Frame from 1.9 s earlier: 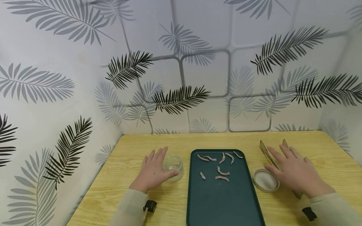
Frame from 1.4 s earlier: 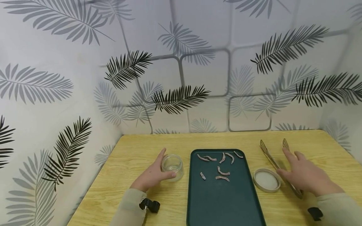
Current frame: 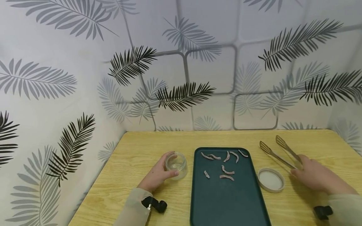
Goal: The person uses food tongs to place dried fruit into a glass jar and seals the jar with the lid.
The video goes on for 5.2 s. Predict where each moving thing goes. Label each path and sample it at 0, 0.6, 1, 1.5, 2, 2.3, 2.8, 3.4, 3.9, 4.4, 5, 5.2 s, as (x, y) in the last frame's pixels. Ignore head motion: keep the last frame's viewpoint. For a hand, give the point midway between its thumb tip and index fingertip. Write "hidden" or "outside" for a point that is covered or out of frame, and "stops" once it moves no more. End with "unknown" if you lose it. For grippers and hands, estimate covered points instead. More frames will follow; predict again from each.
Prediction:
metal food tongs: (291, 160) (278, 152) (260, 151) (241, 154) (239, 158) (239, 158) (238, 160) (238, 160) (237, 160) (232, 157) (218, 163) (215, 165)
thin dried fruit strip: (214, 156) (214, 156) (214, 156) (214, 156) (214, 156) (214, 156) (214, 156) (213, 155) (211, 154) (203, 150) (183, 155) (180, 156)
right hand: (286, 158) (274, 151) (257, 150) (240, 154) (240, 158) (241, 159) (241, 160) (240, 160) (239, 158) (233, 157) (220, 162) (217, 164)

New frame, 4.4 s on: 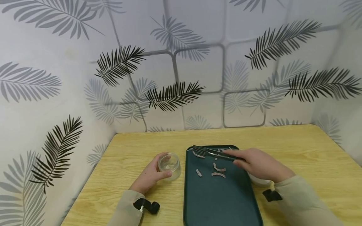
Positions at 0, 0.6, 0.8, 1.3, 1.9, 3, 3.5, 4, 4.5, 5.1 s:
metal food tongs: (219, 154) (204, 161) (201, 162) (199, 164) (202, 161) (214, 157) stops
thin dried fruit strip: (194, 149) (175, 155) (172, 156) (170, 160) hidden hidden hidden hidden hidden hidden
right hand: (224, 154) (211, 160) (208, 162) (206, 164) (209, 160) (218, 156) stops

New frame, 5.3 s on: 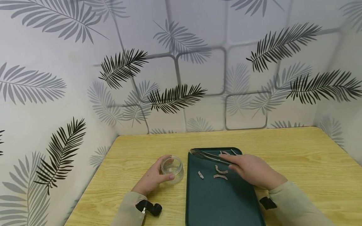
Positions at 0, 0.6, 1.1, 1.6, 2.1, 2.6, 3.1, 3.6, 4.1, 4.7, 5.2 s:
metal food tongs: (217, 158) (210, 160) (202, 166) (200, 169) (200, 170) (204, 166) (214, 165) (221, 168) (225, 171) (223, 171) (219, 165)
curved dried fruit strip: (193, 154) (184, 154) (173, 160) (171, 164) (171, 166) hidden hidden hidden hidden hidden hidden
short dried fruit piece: (201, 175) (201, 175) (201, 175) (201, 175) (201, 175) (201, 175) (201, 175) (201, 175) (201, 175) (200, 171) (196, 162)
right hand: (220, 158) (216, 160) (209, 166) (207, 168) (207, 168) (211, 165) (217, 163) (222, 165) (226, 168) (225, 168) (222, 162)

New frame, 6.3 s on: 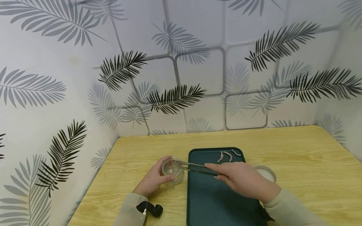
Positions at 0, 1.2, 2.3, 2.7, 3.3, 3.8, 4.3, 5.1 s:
metal food tongs: (203, 169) (213, 165) (245, 163) (243, 162) (239, 161) (236, 163) (230, 164) (209, 162)
bent dried fruit strip: (221, 157) (221, 157) (221, 157) (221, 157) (217, 158) (211, 160) (203, 158) (179, 157)
right hand: (209, 167) (217, 164) (245, 162) (243, 160) (240, 160) (237, 162) (233, 161) (214, 161)

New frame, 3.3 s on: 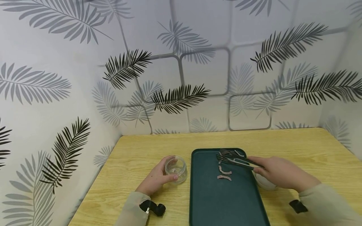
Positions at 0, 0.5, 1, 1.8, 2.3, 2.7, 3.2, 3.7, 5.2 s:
metal food tongs: (243, 162) (239, 164) (233, 164) (213, 162) (203, 164) (203, 165) (216, 162) (234, 167) (245, 170)
bent dried fruit strip: (221, 159) (214, 160) (207, 159) (183, 157) (175, 162) hidden hidden hidden hidden
right hand: (244, 161) (241, 163) (236, 162) (218, 162) (209, 164) (209, 164) (221, 162) (237, 165) (246, 169)

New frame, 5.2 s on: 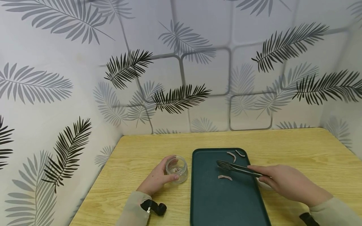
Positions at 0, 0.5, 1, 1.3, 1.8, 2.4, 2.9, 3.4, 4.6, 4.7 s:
metal food tongs: (246, 170) (238, 168) (225, 165) (217, 162) (202, 161) (199, 160) (211, 160) (227, 162) (250, 179) (250, 179)
thick curved dried fruit strip: (223, 167) (215, 163) (201, 160) (193, 157) (178, 157) (176, 168) hidden hidden hidden hidden
right hand: (247, 169) (241, 167) (229, 164) (222, 162) (208, 160) (205, 159) (215, 160) (229, 161) (253, 174) (253, 174)

